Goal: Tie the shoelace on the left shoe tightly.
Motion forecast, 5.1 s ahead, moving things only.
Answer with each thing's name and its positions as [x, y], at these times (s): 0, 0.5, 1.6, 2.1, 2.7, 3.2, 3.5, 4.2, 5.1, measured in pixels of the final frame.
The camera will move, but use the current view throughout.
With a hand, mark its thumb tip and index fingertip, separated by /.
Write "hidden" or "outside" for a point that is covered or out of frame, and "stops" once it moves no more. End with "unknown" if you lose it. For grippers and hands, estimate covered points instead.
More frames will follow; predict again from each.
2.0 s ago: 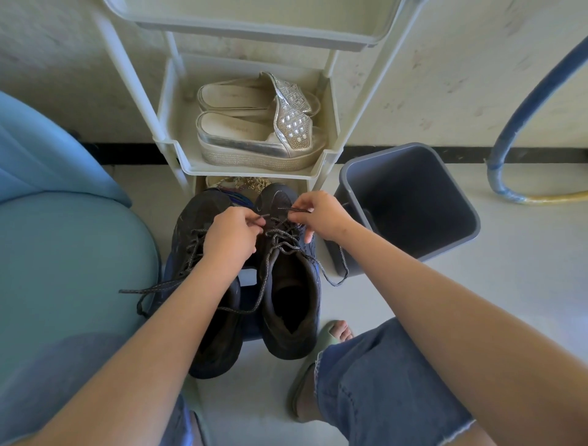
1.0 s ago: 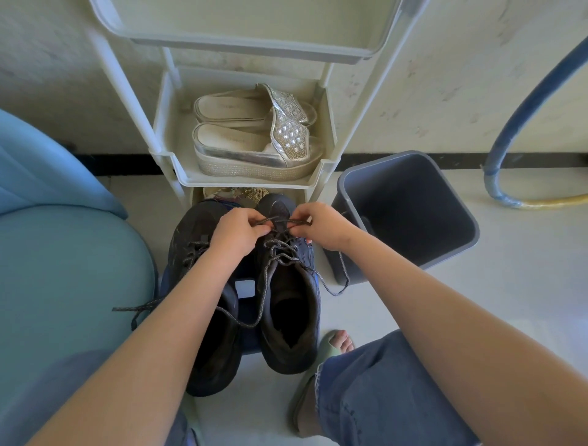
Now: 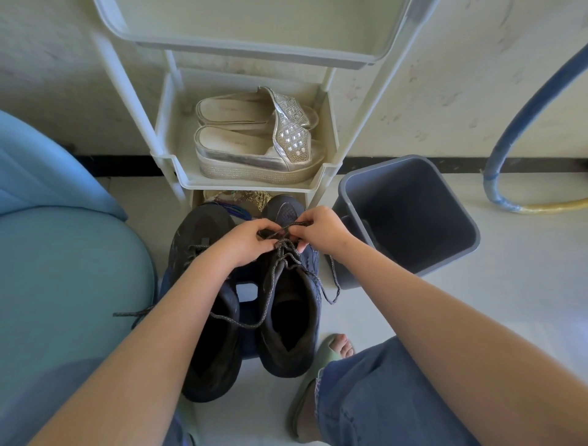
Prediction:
left hand: [279, 239]/[285, 229] [276, 255]/[272, 243] [262, 257]/[257, 258] [261, 254]/[257, 254] [254, 229]/[277, 223] [256, 234]/[284, 229] [263, 234]/[282, 231] [277, 229]/[274, 228] [269, 229]/[273, 219]
right hand: [292, 226]/[294, 236] [286, 234]/[287, 236] [287, 238]/[288, 236] [295, 234]/[290, 230] stops

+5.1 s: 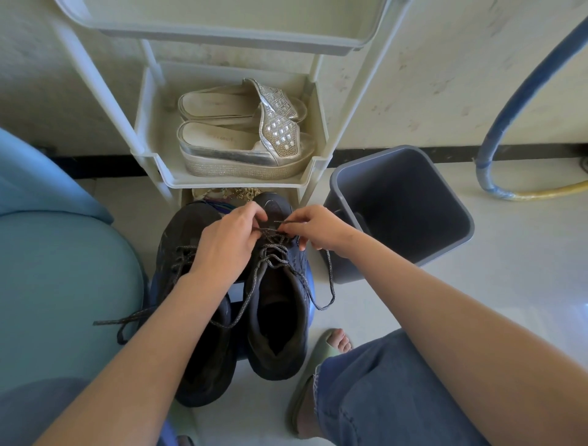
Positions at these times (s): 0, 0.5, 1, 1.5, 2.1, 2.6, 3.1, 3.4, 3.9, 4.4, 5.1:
left hand: [259, 227]/[263, 216] [257, 223]/[257, 221] [251, 234]/[262, 223] [245, 218]/[261, 215] [263, 225]/[265, 222] [253, 214]/[257, 214] [241, 211]/[246, 213] [261, 231]/[259, 225] [261, 231]/[260, 227] stops
right hand: [284, 228]/[285, 232] [283, 228]/[281, 233] [285, 235]/[283, 233] [278, 233]/[280, 234] [292, 232]/[290, 231] [283, 232]/[285, 231] [247, 222]/[260, 224] [255, 224]/[267, 232] [254, 218]/[257, 222] [259, 220]/[256, 221] [260, 221]/[256, 217]

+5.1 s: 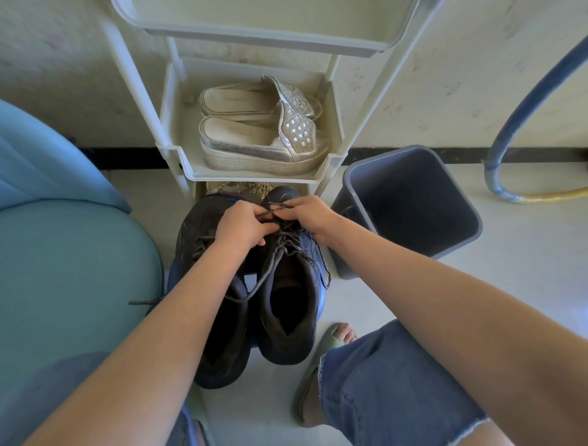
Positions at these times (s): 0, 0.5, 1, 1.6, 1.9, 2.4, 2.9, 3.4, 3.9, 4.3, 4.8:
dark gray shoelace: [287, 238] [286, 239] [288, 240] [288, 237] [290, 240] [287, 241] [290, 237] [289, 240] [290, 245] [289, 248] [288, 250]
left hand: [276, 223]/[277, 222] [278, 217]/[277, 211] [274, 223]/[274, 216] [268, 220]/[270, 220] [282, 218]/[279, 217] [274, 237]/[280, 235] [275, 223]/[271, 222] [275, 233]/[263, 238] [272, 263]/[258, 265] [260, 261]/[250, 262] [280, 249]/[285, 245]
right hand: [276, 214]/[271, 211] [302, 226]/[297, 219] [301, 235]/[298, 228] [303, 224]/[305, 229] [301, 224]/[302, 225] [303, 245]/[297, 237] [305, 234]/[306, 234] [301, 248]/[308, 251] [307, 256]/[319, 271] [319, 261]/[328, 276] [301, 252]/[289, 249]

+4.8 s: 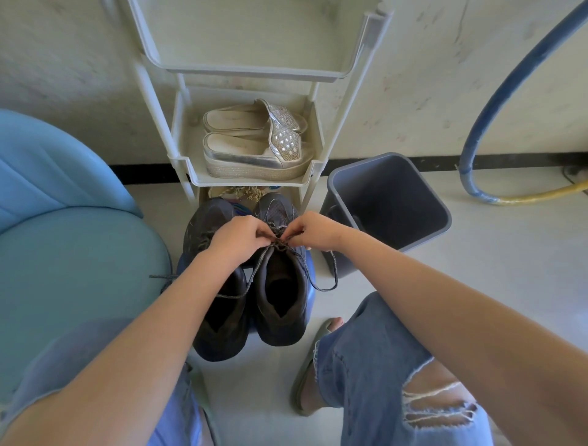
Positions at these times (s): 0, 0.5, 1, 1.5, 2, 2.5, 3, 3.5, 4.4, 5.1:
left hand: [272, 239]/[277, 236] [270, 238]/[276, 242] [258, 239]/[266, 225] [243, 256]/[261, 231] [273, 235]/[273, 232] [264, 230]/[266, 228] [265, 239]/[267, 242] [273, 228]/[275, 228] [271, 223]/[269, 218] [270, 235]/[269, 237]
right hand: [290, 242]/[281, 241] [288, 237]/[291, 243] [292, 236]/[298, 244] [300, 247]/[304, 248] [295, 239]/[301, 233] [298, 239]/[306, 247] [303, 239]/[305, 241] [290, 228]/[289, 227] [293, 232]/[295, 235] [296, 245]/[298, 247]

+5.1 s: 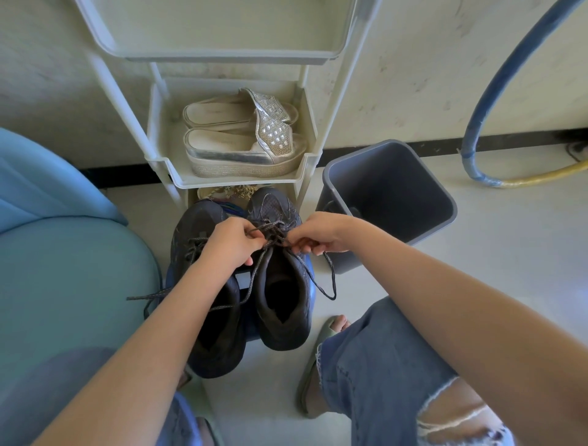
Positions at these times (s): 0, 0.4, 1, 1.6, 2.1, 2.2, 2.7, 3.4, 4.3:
dark gray shoelace: [276, 235] [279, 236] [282, 237] [280, 237] [279, 235] [281, 233] [283, 238] [282, 238] [316, 191]
left hand: [263, 238]/[262, 241] [263, 233]/[265, 239] [266, 244]/[268, 244] [273, 259]/[256, 259] [259, 251]/[254, 258] [250, 244]/[245, 250] [231, 252]/[229, 256] [244, 168]/[258, 189] outside
right hand: [291, 247]/[295, 250] [295, 239]/[299, 246] [296, 261]/[306, 263] [300, 249]/[306, 261] [305, 251]/[311, 260] [312, 250]/[318, 255] [335, 249]/[335, 246] [306, 159]/[303, 188] outside

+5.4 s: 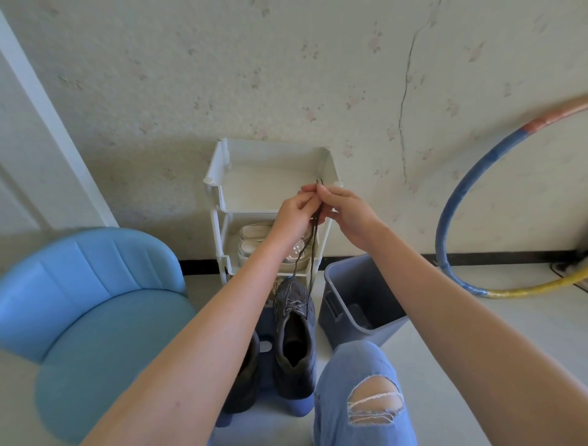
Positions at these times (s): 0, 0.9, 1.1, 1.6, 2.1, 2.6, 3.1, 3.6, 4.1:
dark gray shoelace: [302, 271] [292, 304] [291, 306] [286, 312] [283, 314] [287, 308] [291, 308] [291, 312] [297, 311]
left hand: [320, 193]/[331, 198] [270, 238]/[272, 236] [255, 273]/[264, 266] [291, 321]/[279, 314] [286, 321]/[278, 323] [282, 323]/[272, 330] [283, 322]/[287, 318] [285, 320]/[288, 320] [294, 306]/[301, 304]
right hand: [318, 189]/[303, 191] [318, 236]/[312, 242] [306, 287]/[303, 286] [285, 306]/[288, 310] [289, 309]/[287, 309] [300, 305]/[300, 307] [300, 312]/[302, 313] [297, 318]/[309, 321] [304, 317]/[308, 318]

